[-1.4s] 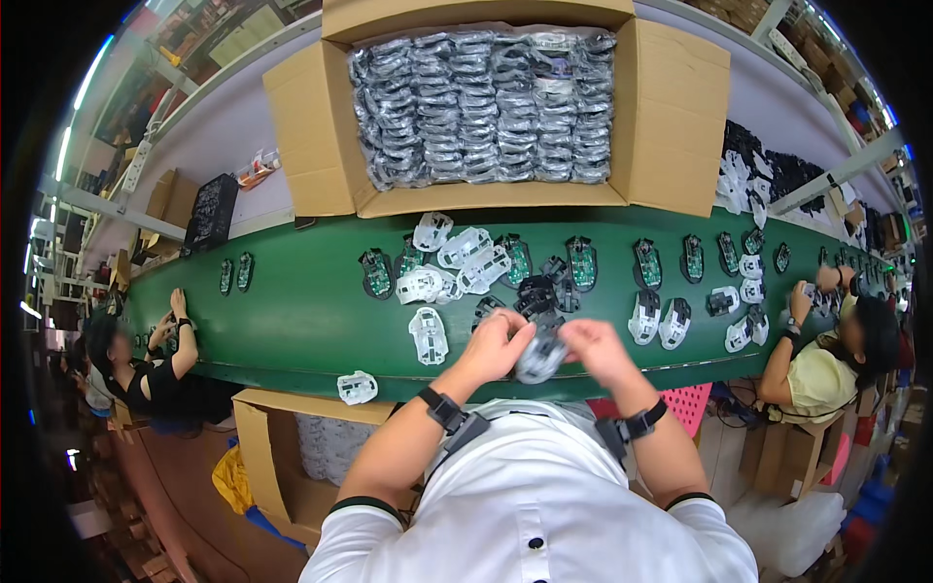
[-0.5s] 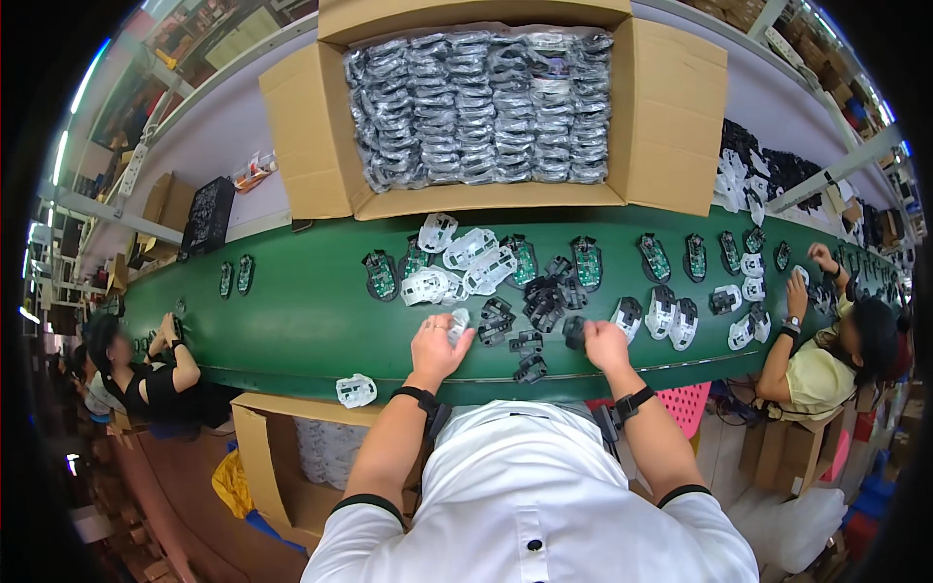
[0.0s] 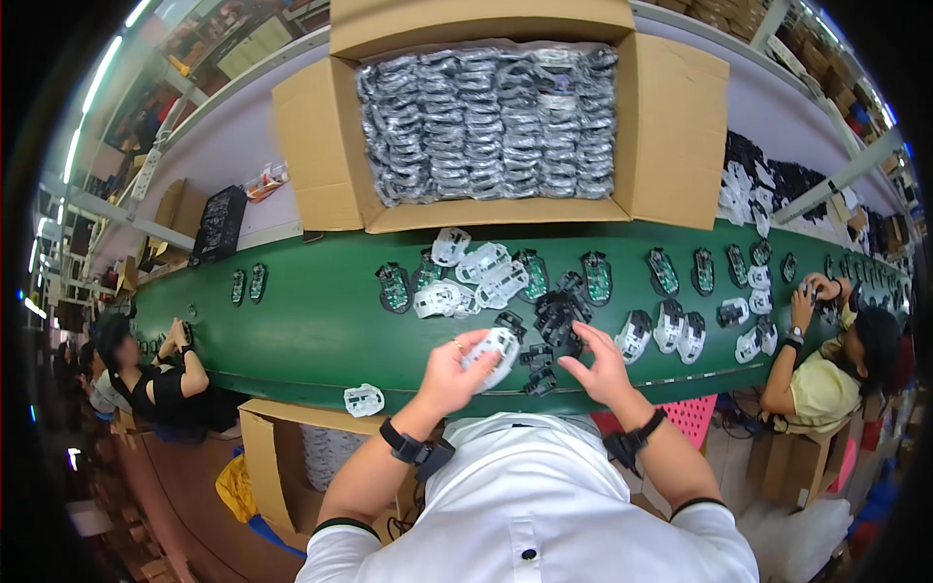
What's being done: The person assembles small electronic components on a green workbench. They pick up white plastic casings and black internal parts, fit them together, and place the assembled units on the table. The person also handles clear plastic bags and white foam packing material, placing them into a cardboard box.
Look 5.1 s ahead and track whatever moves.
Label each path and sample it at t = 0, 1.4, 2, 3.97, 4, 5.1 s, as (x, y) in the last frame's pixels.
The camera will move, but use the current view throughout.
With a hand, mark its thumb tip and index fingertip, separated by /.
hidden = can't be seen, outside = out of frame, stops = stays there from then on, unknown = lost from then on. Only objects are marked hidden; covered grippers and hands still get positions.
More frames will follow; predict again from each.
white mouse shell: (493, 357) (636, 346) stops
white mouse shell: (436, 299) (447, 293) (396, 367) (497, 405) (495, 406) (507, 358)
bunch of black plastic parts: (551, 321) (551, 321) (483, 347) (464, 330) stops
black plastic insert: (571, 343) hidden hidden (634, 332) stops
black plastic insert: hidden hidden hidden (549, 338) (549, 338) (531, 354)
left hand: (495, 356)/(494, 335) (462, 315)/(461, 279) (415, 364)/(388, 356) (486, 405)/(495, 378) (486, 405)/(496, 381) (516, 363)/(511, 335)
right hand: (564, 364)/(574, 327) (616, 320)/(624, 297) (497, 393)/(491, 342) (550, 355)/(550, 325) (548, 356)/(550, 322) (525, 385)/(533, 336)

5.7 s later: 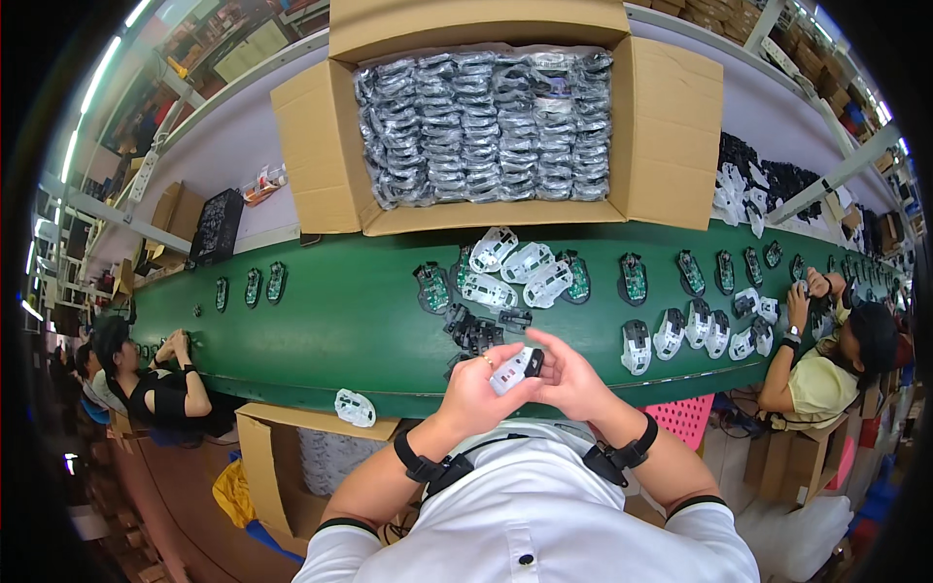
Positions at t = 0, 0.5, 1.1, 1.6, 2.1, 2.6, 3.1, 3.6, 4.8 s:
white mouse shell: (512, 372) (513, 365) (613, 363) stops
white mouse shell: (548, 284) (548, 284) (560, 276) (489, 309) (493, 345) (518, 345) (512, 352) (512, 367) (601, 329)
white mouse shell: (528, 262) (528, 262) (528, 262) (528, 262) (528, 262) (528, 262) (528, 262) (528, 262) (555, 285)
black plastic insert: (534, 361) (529, 364) (615, 353) stops
black plastic insert: hidden hidden hidden hidden (549, 334) (549, 337) (537, 347) (539, 370) (608, 317)
left hand: (530, 380)/(520, 344) (521, 342)/(515, 350) (562, 300)/(568, 278) (492, 317)/(485, 296) (500, 353)/(495, 327) (524, 353)/(517, 324) (517, 353)/(518, 342) (520, 367)/(517, 363) (551, 302)/(548, 278)
right hand: (522, 389)/(523, 345) (534, 375)/(530, 361) (530, 341)/(523, 329) (542, 354)/(546, 324) (543, 347)/(550, 324) (543, 352)/(555, 322) (524, 367)/(542, 320) (514, 385)/(525, 362) (525, 409)/(520, 398)

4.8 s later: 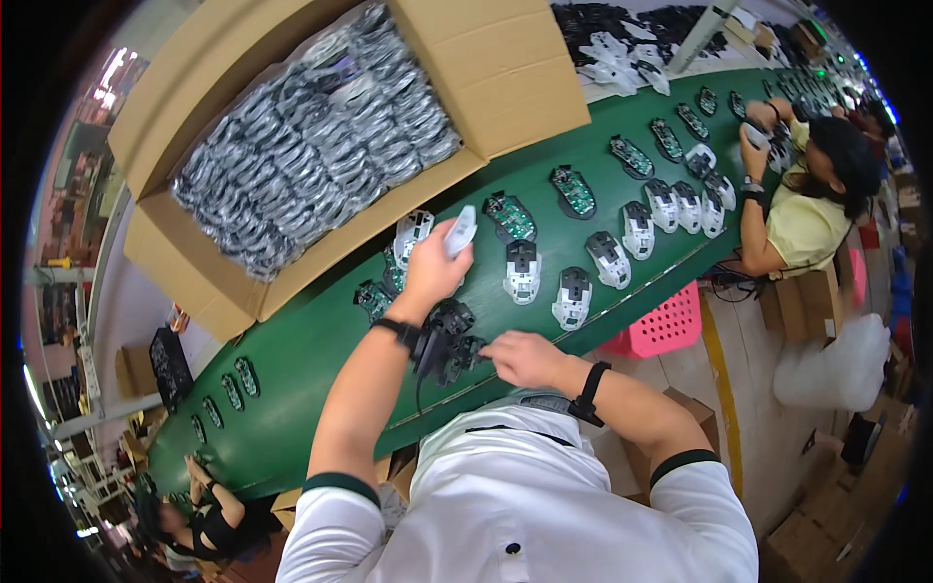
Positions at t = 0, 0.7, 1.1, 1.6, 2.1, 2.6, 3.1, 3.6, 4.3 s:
white mouse shell: (459, 233) (426, 380) (441, 375) (450, 384) (477, 346) (542, 257) (521, 276) stops
white mouse shell: (413, 235) (413, 235) (413, 235) (413, 235) (413, 235) (413, 235) (413, 235) (441, 200) (300, 387)
white mouse shell: (407, 274) (407, 274) (407, 274) (407, 274) (407, 274) (407, 274) (442, 252) (476, 238) (355, 372)
bunch of black plastic parts: (452, 343) (452, 343) (452, 343) (452, 343) (452, 343) (452, 343) (452, 343) (452, 343) (414, 345)
black plastic insert: hidden (487, 331) (456, 379) (463, 379) (507, 292) (530, 245) (510, 265) stops
left hand: (469, 249)/(456, 222) (439, 379)/(433, 360) (464, 366)/(451, 348) (482, 373)/(467, 362) (464, 312)/(474, 317) (453, 311)/(460, 312) (462, 272)/(446, 262) (483, 263)/(472, 222) (368, 373)/(341, 370)
right hand: (499, 365)/(490, 356) (497, 340)/(497, 304) (483, 379)/(478, 320) (481, 379)/(476, 347) (500, 302)/(495, 303) (525, 220)/(531, 225) (518, 319)/(496, 297) (516, 344)/(504, 317) (448, 371)/(421, 337)

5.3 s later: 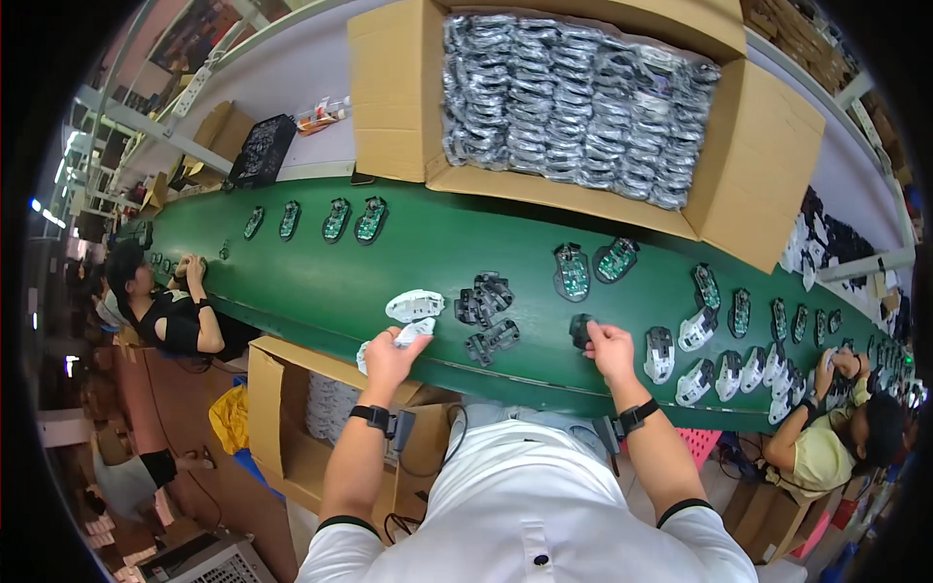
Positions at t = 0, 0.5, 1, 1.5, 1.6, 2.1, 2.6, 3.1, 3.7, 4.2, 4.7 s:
white mouse shell: (415, 305) (415, 305) (415, 305) (415, 305) (415, 305) (429, 285) (436, 345) (452, 360) (481, 367) (502, 370) (576, 352)
white mouse shell: (413, 332) (476, 344) (505, 368) (507, 366) (512, 365) (594, 367) stops
black plastic insert: (582, 331) (574, 325) (541, 360) (537, 365) (540, 363) (627, 361) stops
black plastic insert: hidden hidden hidden hidden hidden hidden (576, 316) (582, 328) (516, 354) (529, 368) (595, 345)
left hand: (425, 340)/(402, 333) (480, 346)/(481, 318) (535, 377)/(535, 333) (539, 346)/(535, 354) (547, 339)/(541, 353) (444, 301)/(439, 273) (483, 345)/(471, 315) (502, 362)/(495, 328) (514, 372)/(507, 336) (520, 365)/(514, 351) (500, 329)/(489, 310)
right hand: (585, 327)/(589, 335) (569, 344)/(581, 313) (529, 378)/(542, 332) (549, 371)/(548, 359) (552, 367)/(551, 360) (546, 317)/(531, 297) (575, 314)/(581, 295) (582, 340)/(581, 301) (517, 386)/(522, 340) (514, 388)/(523, 357) (600, 338)/(598, 340)

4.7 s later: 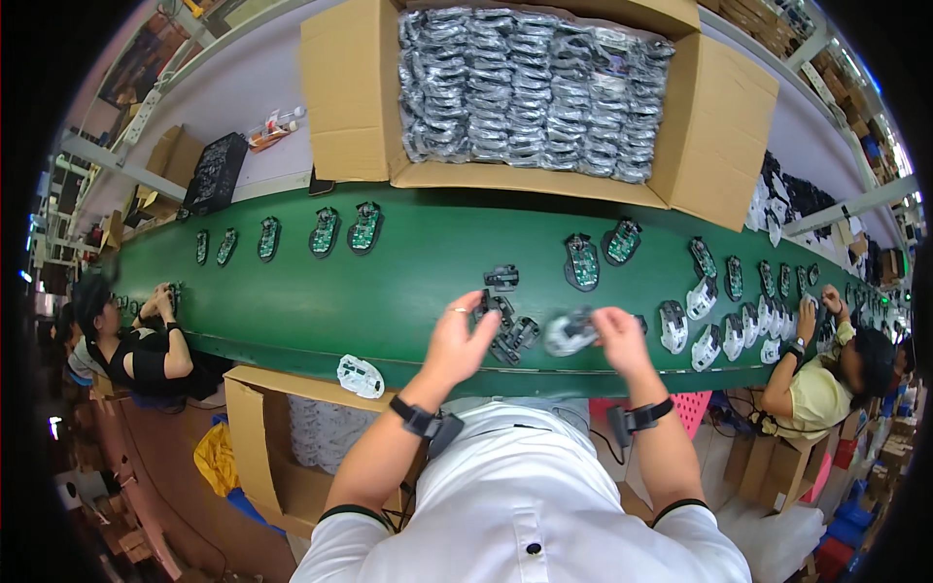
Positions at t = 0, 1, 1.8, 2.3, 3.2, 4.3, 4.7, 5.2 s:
white mouse shell: (571, 332) (593, 289) stops
white mouse shell: (360, 376) (413, 337) (507, 336) (524, 342) (594, 347) stops
left hand: (490, 318)/(475, 300) (423, 352)/(408, 329) (519, 348)/(511, 319) (534, 352)/(526, 333) (514, 337)/(516, 305) (335, 429)/(322, 446) (363, 427)/(347, 436) (314, 405)/(300, 392)
right hand: (593, 316)/(590, 319) (543, 346)/(546, 316) (531, 363)/(537, 315) (530, 362)/(531, 339) (599, 303)/(611, 275) (529, 302)/(527, 270) (538, 299)/(535, 267) (541, 281)/(543, 260)

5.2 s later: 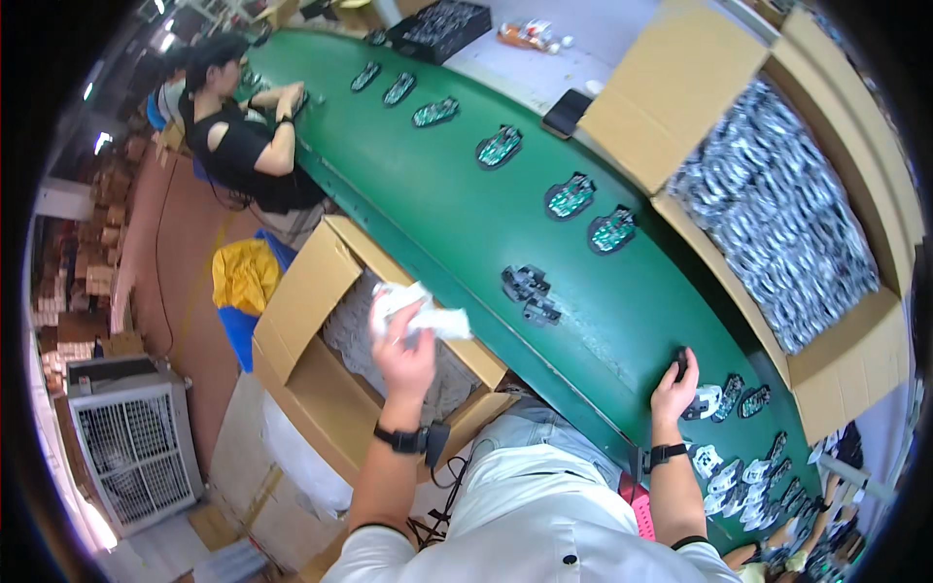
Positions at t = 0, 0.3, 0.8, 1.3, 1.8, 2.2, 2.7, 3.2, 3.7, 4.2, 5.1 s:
white mouse shell: (397, 312) (457, 215) (470, 240) (586, 313) (577, 342) (596, 340) (601, 347) (609, 357) (606, 373) (608, 372) (668, 421)
white mouse shell: (399, 296) (439, 207) (518, 205) stops
white mouse shell: (443, 322) (489, 235) (516, 262) (516, 262) (516, 262) (516, 262) (516, 262) (516, 262) (516, 262) (516, 262) (504, 268)
black plastic insert: (681, 363) (650, 356) (645, 370) (652, 363) (641, 382) (644, 363) (642, 373) (659, 373) (640, 391) (631, 397) (682, 420)
left hand: (421, 326)/(419, 307) (488, 242)/(485, 216) (476, 253)/(462, 233) (596, 340)/(594, 308) (581, 358)/(591, 314) (607, 356)/(612, 340) (608, 370)/(617, 359) (618, 375)/(626, 364) (626, 409)/(630, 391) (635, 387)/(635, 375) (524, 274)/(496, 253)
right hand: (675, 365)/(688, 351) (646, 362)/(663, 346) (635, 388)/(644, 364) (641, 380)/(644, 357) (627, 397)/(655, 371) (631, 384)/(647, 351) (622, 385)/(649, 353) (648, 395)/(667, 363) (628, 403)/(633, 375) (632, 415)/(646, 394) (601, 340)/(602, 334)

